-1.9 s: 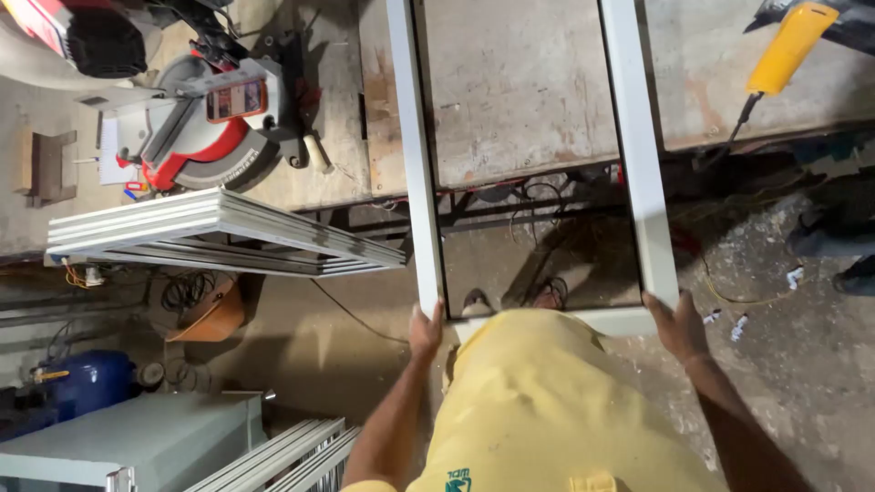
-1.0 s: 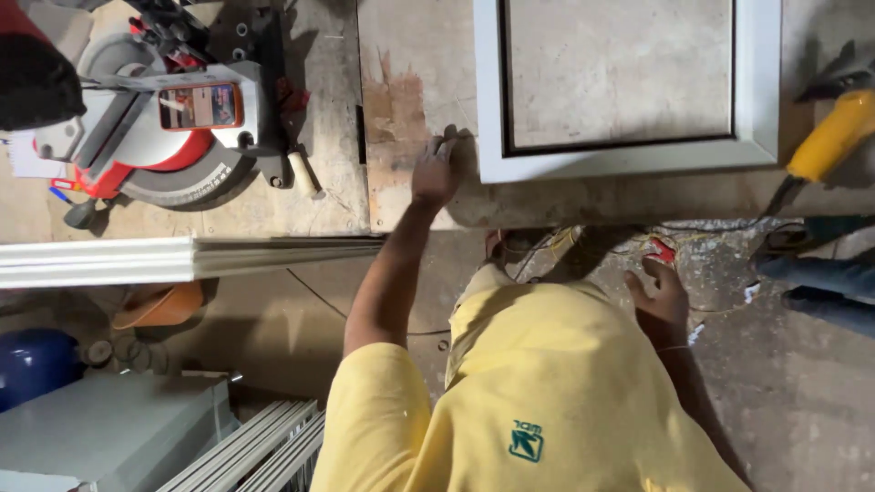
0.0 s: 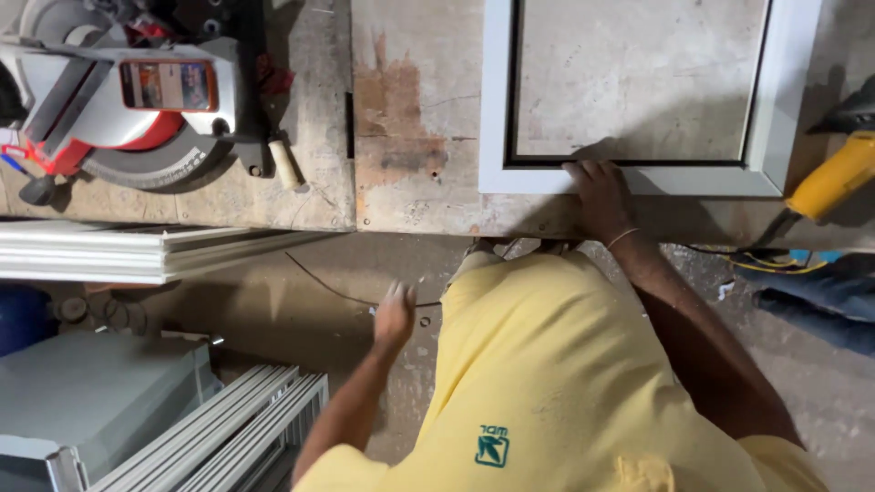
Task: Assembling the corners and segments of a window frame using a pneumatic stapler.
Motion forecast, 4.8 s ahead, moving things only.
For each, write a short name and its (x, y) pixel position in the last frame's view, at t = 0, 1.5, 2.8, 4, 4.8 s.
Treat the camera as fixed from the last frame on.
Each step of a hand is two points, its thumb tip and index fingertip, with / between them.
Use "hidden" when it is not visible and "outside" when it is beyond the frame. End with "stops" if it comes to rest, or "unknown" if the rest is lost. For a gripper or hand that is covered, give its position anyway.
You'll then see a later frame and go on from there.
white window frame: (640, 109) (683, 120) (677, 68) stops
yellow and grey corded power tool: (844, 167) (778, 376) (614, 188) (606, 191) (610, 196)
left hand: (412, 290)/(409, 291) (569, 234)/(548, 191) (566, 197)/(577, 155) (583, 214)/(600, 190) (588, 222)/(610, 186)
right hand: (576, 193)/(568, 168) (796, 369)/(788, 382) (657, 199)/(630, 197) (669, 156)/(645, 173) (675, 158)/(650, 176)

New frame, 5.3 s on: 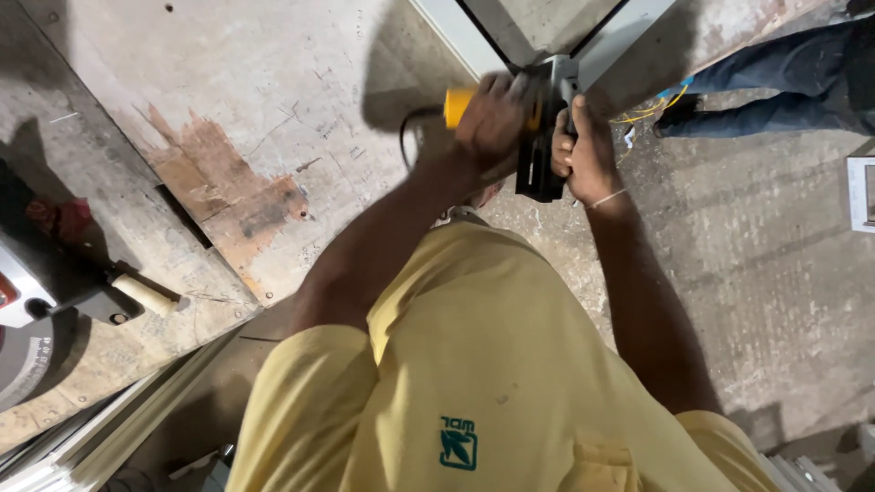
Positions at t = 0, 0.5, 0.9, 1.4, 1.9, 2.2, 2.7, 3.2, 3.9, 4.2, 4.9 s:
white window frame: (544, 34) (544, 34) (544, 34) (544, 34) (663, 19) (677, 12) outside outside stops
yellow and grey corded power tool: (533, 113) (539, 99) (533, 148) (647, 200) (727, 208) (750, 193) (652, 104) outside (585, 46) (586, 12) outside
left hand: (529, 123)/(531, 83) (526, 94)/(535, 70) (526, 179)/(536, 130) (509, 93)/(514, 106) (563, 113)/(561, 124) (544, 121)/(542, 125) (560, 36)/(541, 30) outside (571, 88)/(586, 34) (585, 34)/outside (588, 7)/outside
right hand: (583, 99)/(561, 123) (586, 95)/(565, 124) (586, 99)/(567, 126) (684, 213)/(671, 236) (737, 218)/(737, 235) (768, 209)/(766, 226) (708, 102)/(683, 130) outside/(617, 2) outside/(620, 2) outside/(619, 3) outside/(613, 19)

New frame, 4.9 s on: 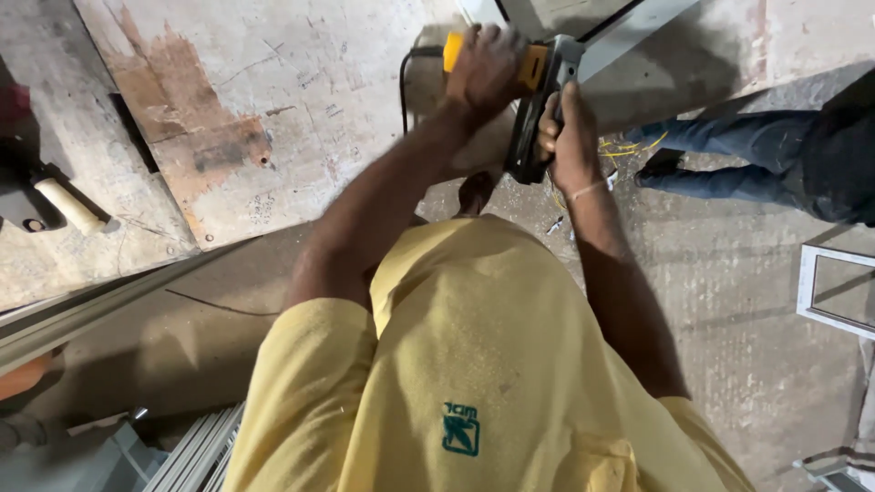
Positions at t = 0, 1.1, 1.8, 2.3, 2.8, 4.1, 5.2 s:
white window frame: (581, 25) (351, 58) (423, 97) (495, 84) (515, 92) (492, 98) (492, 98)
yellow and grey corded power tool: (536, 75) (642, 263) (651, 252) (601, 217) (513, 127) (522, 137) (522, 168)
left hand: (534, 94)/(518, 40) (218, 143)/(202, 141) (557, 152)/(527, 121) (510, 126)/(501, 98) (458, 112)/(424, 106) (507, 136)/(501, 103) (511, 180)/(512, 160)
right hand: (577, 84)/(554, 111) (657, 278)/(650, 294) (667, 282)/(666, 291) (649, 229)/(633, 246) (553, 123)/(544, 144) stops

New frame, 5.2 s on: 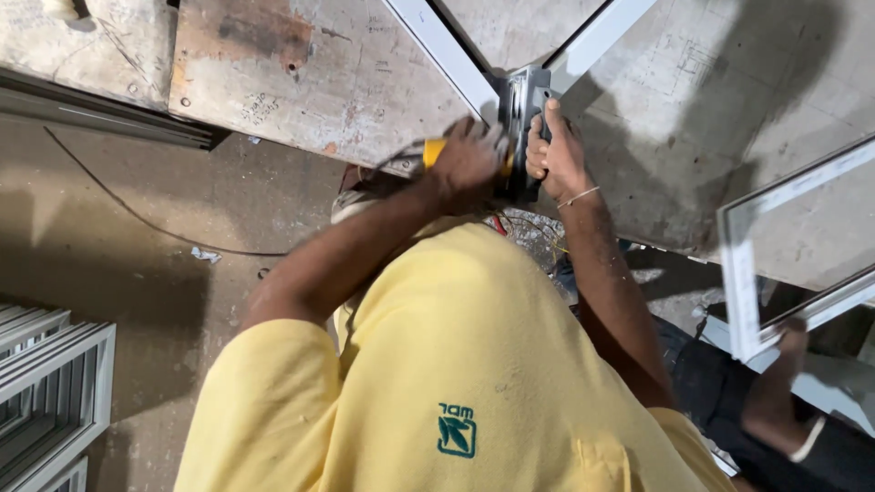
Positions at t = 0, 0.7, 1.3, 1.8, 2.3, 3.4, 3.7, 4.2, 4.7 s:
white window frame: (517, 41) (517, 41) (517, 74) (480, 60) hidden (490, 39) (490, 49) (486, 33) (486, 33)
yellow and grey corded power tool: (510, 148) (512, 145) (568, 276) (562, 302) (571, 271) (489, 85) (492, 105) (488, 144) (490, 102)
left hand: (494, 160)/(499, 142) (497, 166)/(502, 140) (485, 152)/(497, 115) (510, 158)/(524, 107) unknown
right hand: (555, 101)/(536, 129) (552, 96)/(537, 125) (566, 270)/(554, 281) (570, 318)/(567, 323) (587, 288)/(579, 301) (529, 72)/(515, 102) (533, 90)/(518, 118) stops

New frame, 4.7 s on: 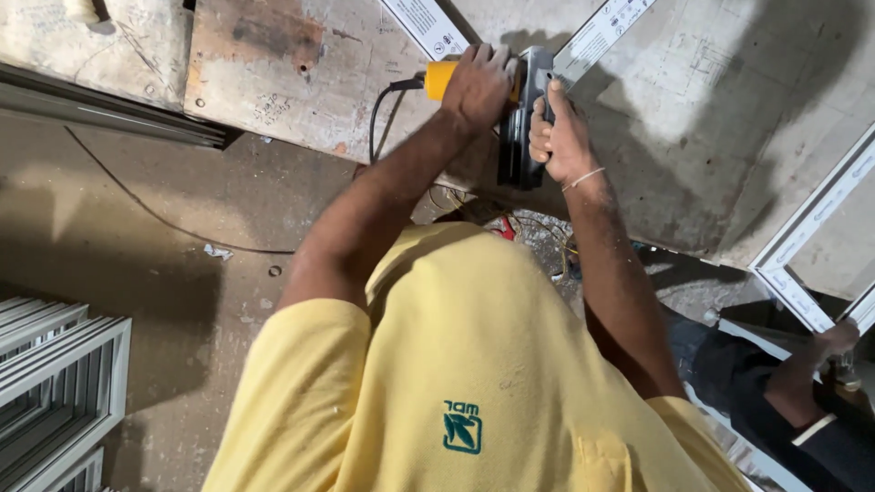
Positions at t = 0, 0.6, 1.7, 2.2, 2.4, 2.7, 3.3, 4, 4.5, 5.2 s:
white window frame: (520, 30) (520, 30) (520, 30) (503, 62) (487, 83) (496, 87) (592, 127) (637, 145) (642, 116) (692, 103)
yellow and grey corded power tool: (515, 96) (516, 105) (514, 143) (517, 192) (542, 299) (542, 322) (552, 306) (590, 221) (570, 156) (553, 181)
left hand: (504, 104)/(504, 68) (497, 118)/(507, 77) (498, 169)/(506, 141) (438, 55)/(406, 17) (344, 52)/(319, 4) (358, 62)/outside (521, 221)/(517, 162) (544, 141)/(512, 121) (554, 125)/(520, 91) (531, 197)/(550, 171)
right hand: (557, 82)/(541, 110) (559, 81)/(541, 110) (557, 81)/(539, 110) (540, 221)/(542, 212) (551, 307)/(553, 307) (547, 338)/(546, 344) (562, 322)/(551, 335) (627, 235)/(609, 260) (614, 159)/(592, 174) (617, 146)/(587, 164)

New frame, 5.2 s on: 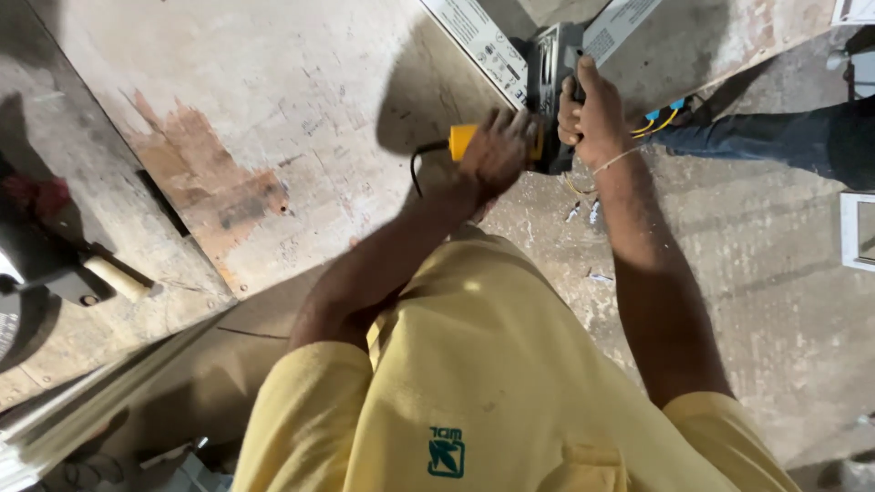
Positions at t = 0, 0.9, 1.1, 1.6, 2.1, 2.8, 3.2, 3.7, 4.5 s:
white window frame: (540, 25) (540, 25) (540, 25) (540, 25) (540, 25) (540, 25) (540, 25) (610, 92) (598, 79)
yellow and grey corded power tool: (536, 126) (545, 95) (549, 70) (547, 75) (546, 109) (548, 92) (599, 271) (643, 329) (681, 288)
left hand: (521, 152)/(532, 115) (526, 112)/(543, 67) (521, 63)/(540, 24) (542, 83)/(549, 39) (534, 138)/(552, 89) (532, 114)/(561, 63) (532, 172)/(514, 118) (481, 119)/(481, 68) outside
right hand: (589, 55)/(568, 89) (596, 47)/(576, 82) (599, 47)/(578, 82) (601, 45)/(580, 80) (602, 47)/(581, 83) (600, 52)/(580, 86) (632, 283)/(618, 302) (671, 338)/(652, 352) (709, 298)/(686, 312)

